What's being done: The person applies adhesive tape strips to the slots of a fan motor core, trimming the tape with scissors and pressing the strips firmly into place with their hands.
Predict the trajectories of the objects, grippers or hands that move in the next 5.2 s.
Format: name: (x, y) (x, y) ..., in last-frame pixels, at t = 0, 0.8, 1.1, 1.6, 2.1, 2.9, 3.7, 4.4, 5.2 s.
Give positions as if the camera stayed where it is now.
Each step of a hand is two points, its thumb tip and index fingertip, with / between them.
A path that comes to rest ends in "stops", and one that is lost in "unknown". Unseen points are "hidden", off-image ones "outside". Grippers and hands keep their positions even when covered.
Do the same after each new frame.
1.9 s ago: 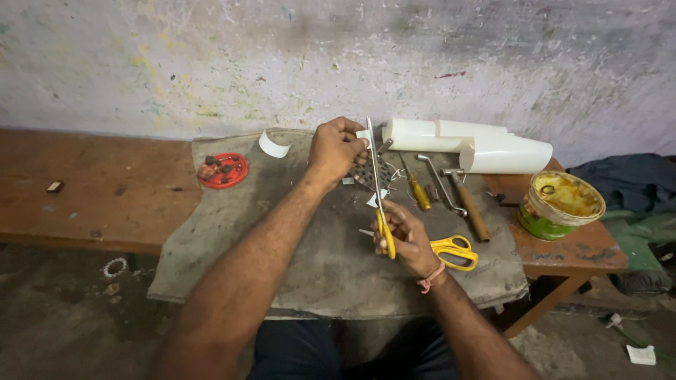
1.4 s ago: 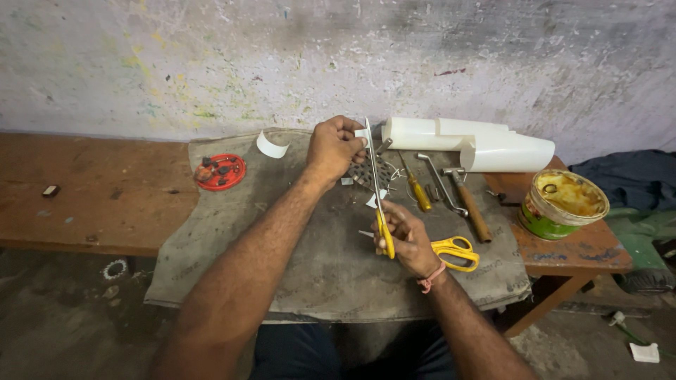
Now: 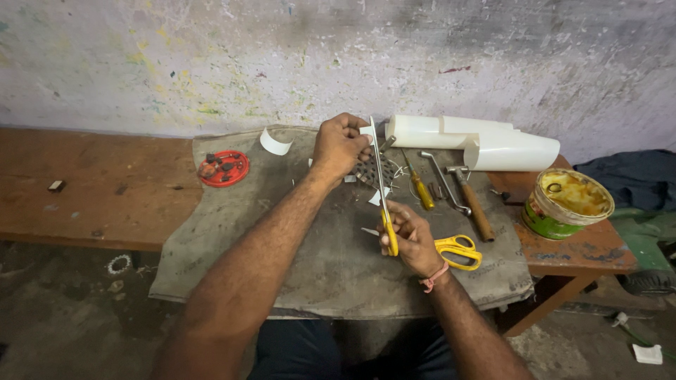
large yellow-handled scissors: (383, 204) (456, 200) (462, 207) stops
smaller yellow-handled scissors: (437, 246) (437, 246) (437, 246) (437, 246) (437, 246) (437, 246) (437, 246) (415, 239) (426, 234)
small white tape piece: (367, 132) (365, 209) (369, 221) stops
left hand: (369, 137)/(368, 128) (361, 208)/(358, 205) (364, 215)/(365, 212) (361, 218)/(362, 195) (360, 216)/(362, 198) (359, 215)/(366, 203) (360, 216)/(371, 197) (357, 223)/(359, 212) (368, 227)/(360, 185)
right hand: (382, 238)/(380, 204) (461, 218)/(466, 214) (402, 219)/(400, 209) (372, 218)/(367, 212) (373, 218)/(371, 215) (374, 220)/(371, 217) (378, 224)/(369, 218) (385, 242)/(384, 228) (386, 219)/(382, 214)

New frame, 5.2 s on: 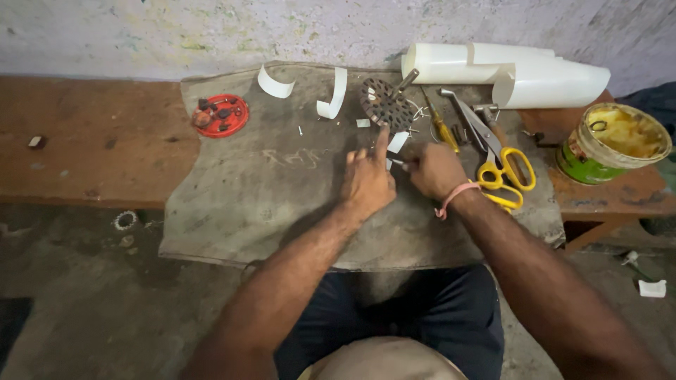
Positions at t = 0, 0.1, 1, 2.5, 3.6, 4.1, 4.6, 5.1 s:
smaller yellow-handled scissors: (461, 183) (461, 176) (451, 181) (448, 170) (452, 179) (455, 184) stops
small white tape piece: (388, 164) (389, 164) (386, 166) (384, 158) (384, 161) (386, 163) (379, 157) (378, 153)
left hand: (387, 174)/(380, 125) (387, 178)/(381, 126) (383, 182)/(375, 133) (385, 186)/(359, 133) (367, 166)/(382, 113) (379, 162)/(382, 119) (380, 165)/(374, 118) (376, 158)/(366, 147)
right hand: (408, 165)/(404, 159) (402, 164)/(400, 154) (400, 161)/(400, 156) (400, 172)/(386, 155) (404, 184)/(387, 167) (407, 193)/(388, 175) (408, 187)/(398, 177) (408, 188)/(405, 181)

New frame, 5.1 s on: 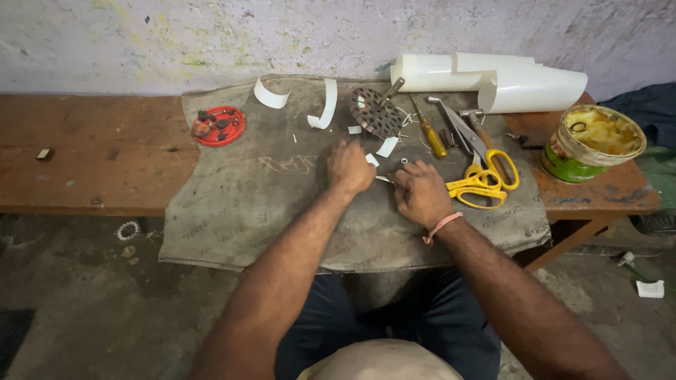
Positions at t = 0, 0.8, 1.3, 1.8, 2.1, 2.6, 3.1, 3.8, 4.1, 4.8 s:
small white tape piece: (372, 159) (388, 157) (388, 157) (386, 163) (386, 165) (383, 162) (386, 155) (392, 149) (394, 136) (383, 76)
slotted metal fan motor core with shaft: (375, 112) (375, 112) (375, 112) (375, 112) (375, 112) (375, 112) (375, 112) (375, 90) (365, 96) (365, 94)
left hand: (370, 163)/(361, 153) (377, 166)/(380, 158) (385, 155)/(385, 153) (382, 162)/(382, 161) (383, 164)/(380, 161) (378, 160)/(377, 157) (370, 131)/(365, 130) (375, 105)/(367, 96) (371, 105)/(362, 95) (373, 103)/(363, 86)
right hand: (400, 191)/(397, 185) (392, 155)/(392, 150) (393, 158)/(393, 149) (391, 160)/(393, 158) (389, 161)/(394, 162) (384, 166)/(382, 154) (388, 161)/(395, 152) (394, 157)/(402, 149) (394, 142)/(402, 133) (383, 84)/(388, 74)

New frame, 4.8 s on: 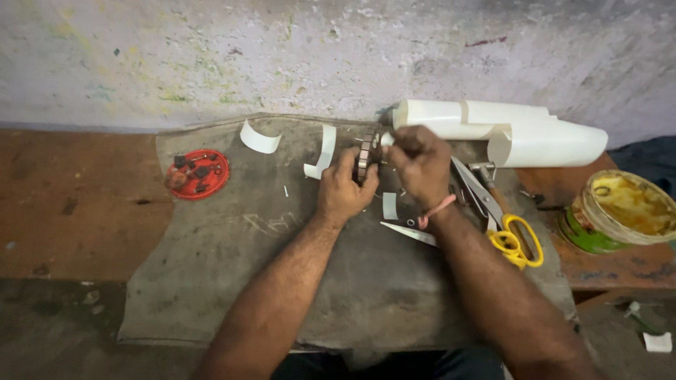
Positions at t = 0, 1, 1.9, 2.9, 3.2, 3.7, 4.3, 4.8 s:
small white tape piece: (387, 140) (378, 155) hidden (378, 157) (379, 157) (378, 156) hidden hidden
slotted metal fan motor core with shaft: (365, 157) (373, 152) (374, 153) (373, 153) (371, 153) (370, 152) (375, 154) (381, 159)
left hand: (375, 167)/(363, 148) (374, 174)/(369, 155) (375, 174)/(370, 160) (374, 172)/(369, 157) (372, 171)/(365, 149) (371, 171)/(366, 144) (375, 175)/(371, 148) (382, 179)/(375, 150)
right hand: (387, 149)/(393, 138) (383, 159)/(383, 156) (381, 162)/(382, 159) (381, 167)/(387, 163) (384, 165)/(388, 159) (384, 162)/(387, 157) (382, 162)/(385, 157) (391, 161)/(387, 128)

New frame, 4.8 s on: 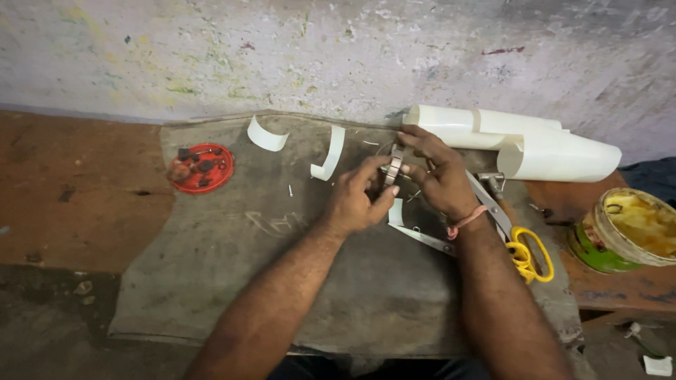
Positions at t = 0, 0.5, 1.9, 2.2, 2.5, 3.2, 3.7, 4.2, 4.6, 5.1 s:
left hand: (393, 188)/(388, 158) (396, 194)/(388, 160) (407, 203)/(394, 168) (407, 202)/(396, 166) (405, 200)/(397, 168) (394, 185)/(389, 159) (386, 178)/(383, 159) (384, 176)/(381, 160) (382, 178)/(378, 160) (379, 179)/(375, 157)
right hand: (404, 170)/(402, 136) (409, 171)/(406, 140) (412, 177)/(407, 146) (411, 175)/(405, 145) (413, 172)/(408, 145) (401, 171)/(401, 136) (406, 174)/(408, 155) (403, 178)/(400, 168) stops

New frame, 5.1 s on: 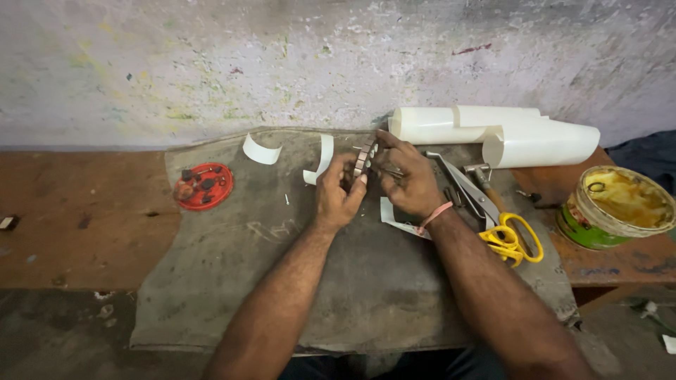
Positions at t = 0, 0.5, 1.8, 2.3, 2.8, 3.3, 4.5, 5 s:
smaller yellow-handled scissors: (429, 235) (429, 235) (474, 250) (472, 231) (463, 223) (452, 214) (435, 188) (439, 183)
slotted metal fan motor core with shaft: (364, 158) (366, 159) (373, 168) (369, 170) (388, 185) (380, 179) (366, 172) (366, 176)
left hand: (363, 178)/(357, 159) (363, 177)/(359, 156) (362, 187)/(362, 151) (361, 189)/(358, 153) (378, 200)/(382, 166) (379, 191)/(359, 158) (359, 177)/(356, 166) (362, 180)/(358, 173)
right hand: (385, 177)/(377, 164) (389, 177)/(374, 159) (445, 239)/(434, 219) (412, 197)/(404, 186) (406, 192)/(406, 186) (390, 187)/(390, 180) (377, 181)/(378, 167) (376, 181)/(378, 168)

